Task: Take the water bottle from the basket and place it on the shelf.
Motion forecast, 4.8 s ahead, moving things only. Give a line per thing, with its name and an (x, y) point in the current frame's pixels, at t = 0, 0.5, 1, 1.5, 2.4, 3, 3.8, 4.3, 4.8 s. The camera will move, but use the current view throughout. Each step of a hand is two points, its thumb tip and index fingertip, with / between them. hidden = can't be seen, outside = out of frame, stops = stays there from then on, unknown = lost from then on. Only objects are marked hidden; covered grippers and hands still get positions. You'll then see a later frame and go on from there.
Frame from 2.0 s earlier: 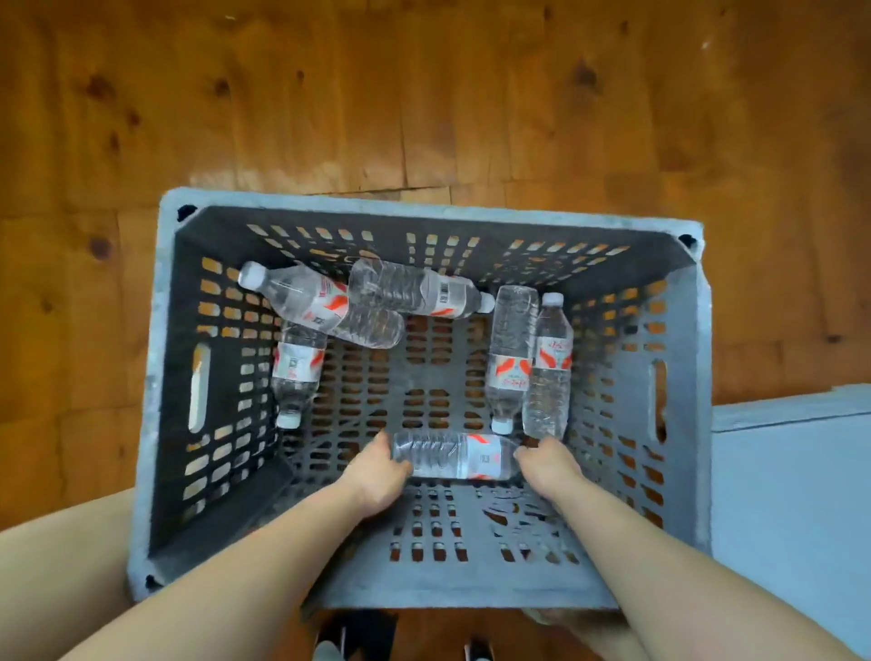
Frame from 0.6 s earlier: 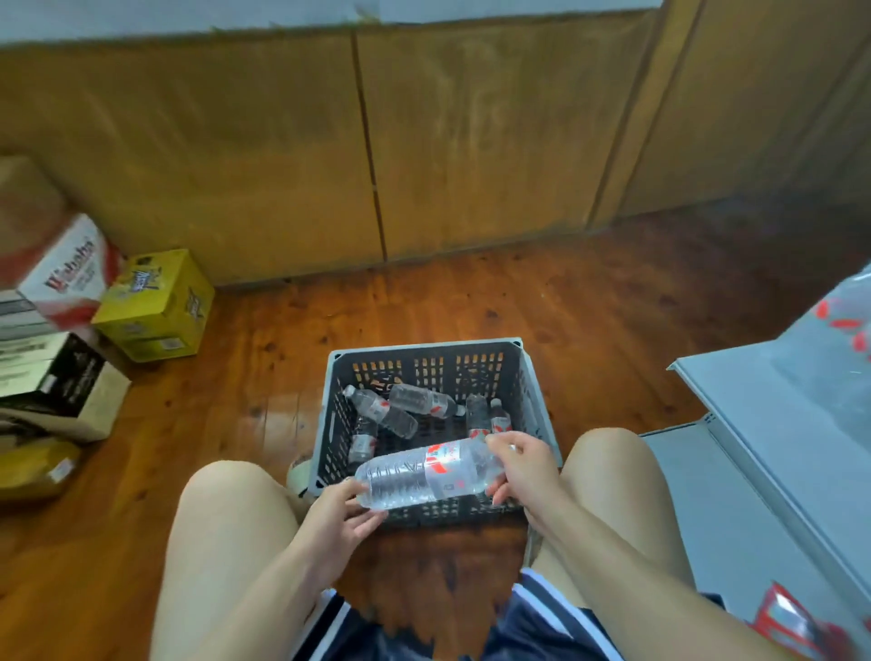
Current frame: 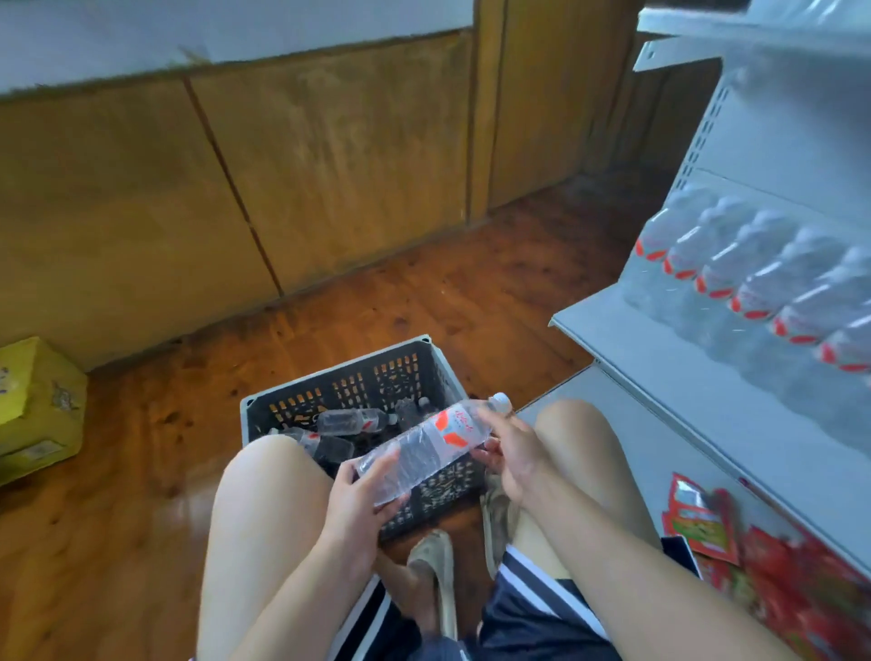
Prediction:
clear water bottle with red and white label: (429, 447) (641, 483) outside outside outside stops
left hand: (397, 454)/(386, 464) (612, 510)/(580, 497) outside/(782, 660) outside outside (862, 523)/outside (648, 532)/(665, 533) (483, 468)/(496, 466) (332, 506)/(347, 499)
right hand: (474, 408)/(471, 413) (628, 469)/(628, 472) outside outside outside outside (704, 555)/(685, 551) (529, 457)/(518, 466) (412, 470)/(406, 478)

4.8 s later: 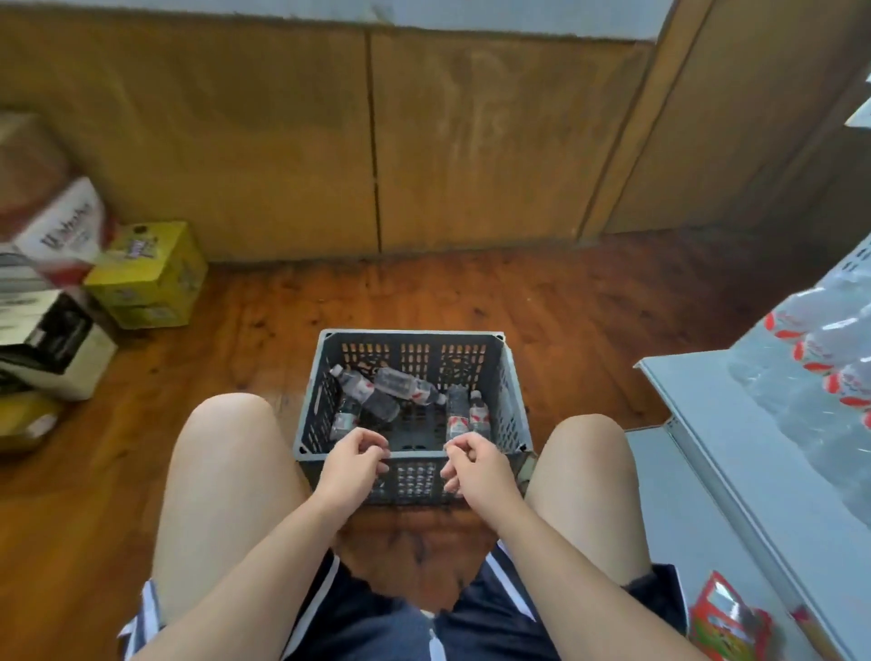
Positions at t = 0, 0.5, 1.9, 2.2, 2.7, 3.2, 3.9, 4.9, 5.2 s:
clear water bottle with red and white label: (365, 393) (365, 393) (366, 411) (380, 389) (396, 395) (441, 420) (639, 536) outside outside
left hand: (373, 449)/(387, 448) (342, 434)/(354, 430) (366, 387)/(353, 402) (382, 368)/(372, 377) (377, 376)/(379, 379) (449, 417)/(442, 411) (650, 550)/(640, 508) outside outside
right hand: (454, 446)/(445, 451) (416, 412)/(411, 417) (392, 433)/(405, 423) (412, 415)/(416, 387) (401, 442)/(407, 412) (429, 447)/(433, 448) (575, 546)/(586, 537) outside outside

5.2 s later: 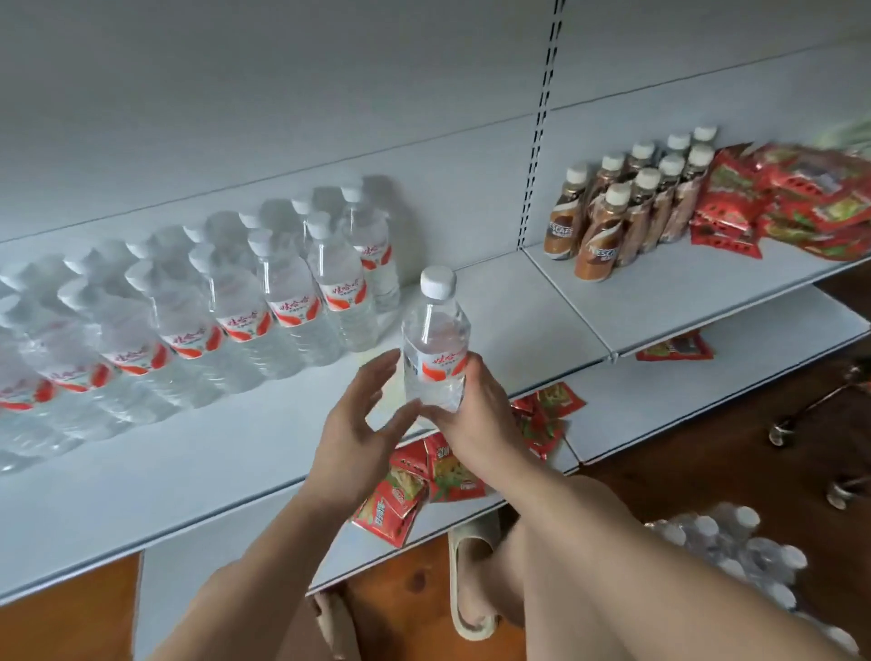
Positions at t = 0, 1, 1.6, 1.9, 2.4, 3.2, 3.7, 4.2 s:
clear water bottle with red and white label: (435, 348) (388, 273) stops
left hand: (416, 404)/(404, 357) (281, 475)/(272, 448) outside outside outside outside outside outside
right hand: (417, 407)/(447, 364) (355, 404)/(374, 356) outside/(337, 657) outside outside outside outside outside

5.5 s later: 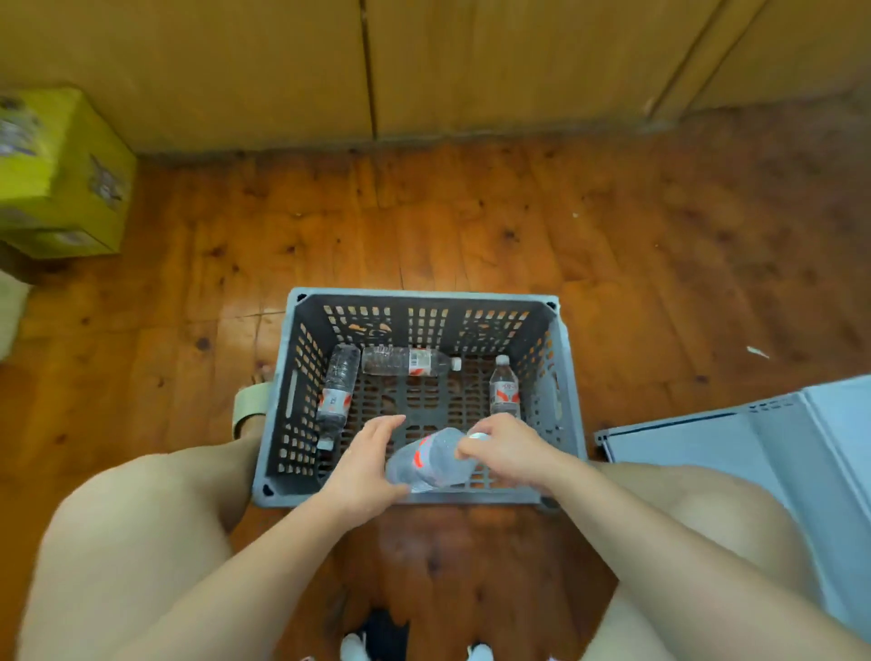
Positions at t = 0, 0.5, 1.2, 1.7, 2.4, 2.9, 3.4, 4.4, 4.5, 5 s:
clear water bottle with red and white label: (435, 459) (458, 562) (515, 633) outside outside outside hidden outside stops
left hand: (412, 490)/(402, 418) (450, 649)/(418, 583) outside/(485, 660) outside outside outside outside outside outside outside
right hand: (461, 453)/(475, 457) (501, 530)/(481, 553) (531, 606)/(530, 601) outside outside outside outside outside outside outside

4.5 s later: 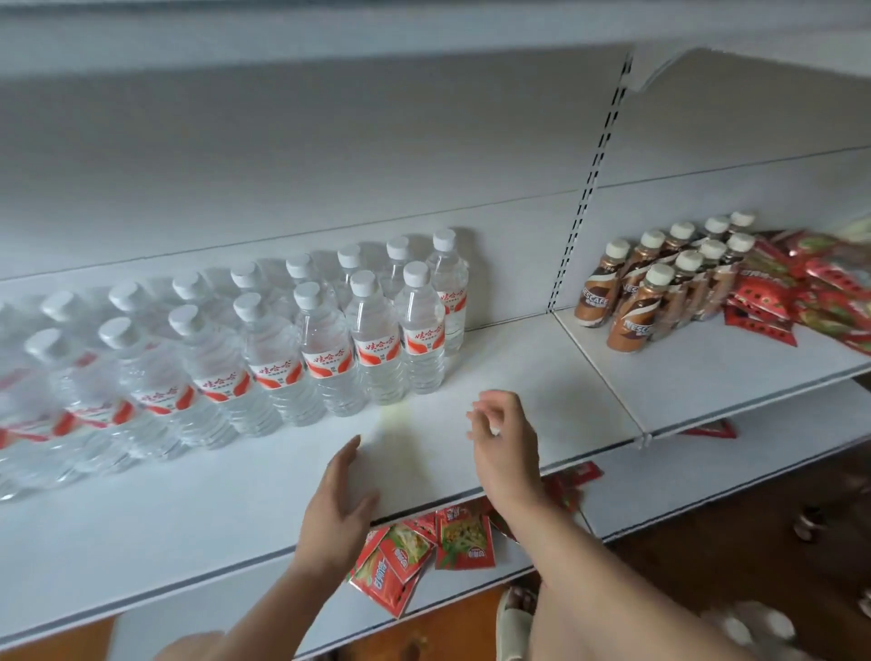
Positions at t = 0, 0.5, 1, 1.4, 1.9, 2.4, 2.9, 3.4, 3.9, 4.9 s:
left hand: (372, 493)/(361, 440) outside outside outside unknown
right hand: (478, 414)/(479, 402) outside outside outside outside outside outside outside outside outside

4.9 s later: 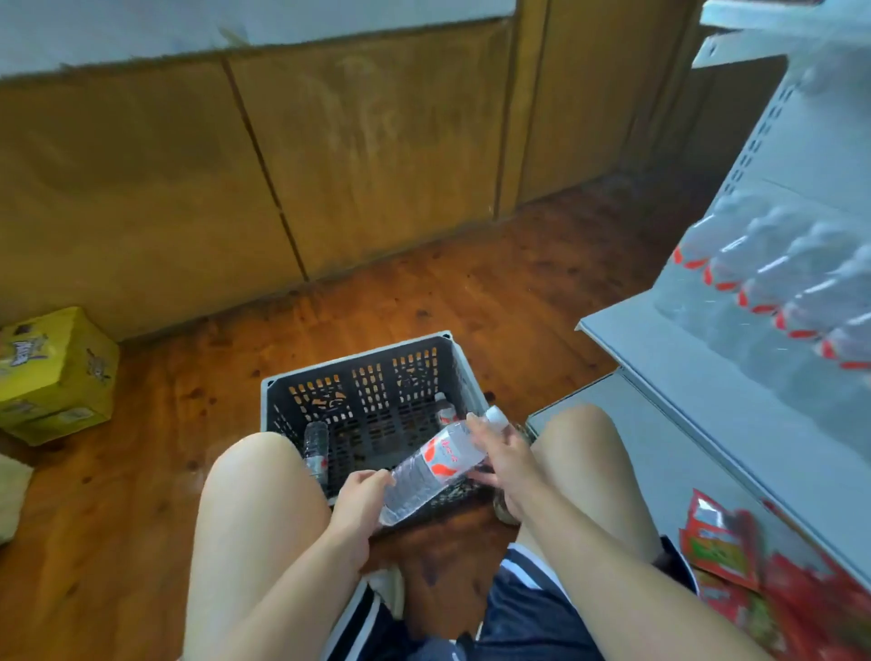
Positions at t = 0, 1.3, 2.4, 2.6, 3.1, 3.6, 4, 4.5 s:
clear water bottle with red and white label: (438, 465) outside outside outside outside outside hidden hidden
left hand: (391, 480)/(387, 477) outside outside outside (675, 560)/(687, 566) (561, 490)/(572, 495) (414, 473)/(425, 474) (368, 483)/(377, 478)
right hand: (466, 418)/(473, 423) outside outside outside (732, 581)/(720, 576) (623, 508)/(611, 508) (467, 471)/(458, 476) (431, 459)/(423, 464)

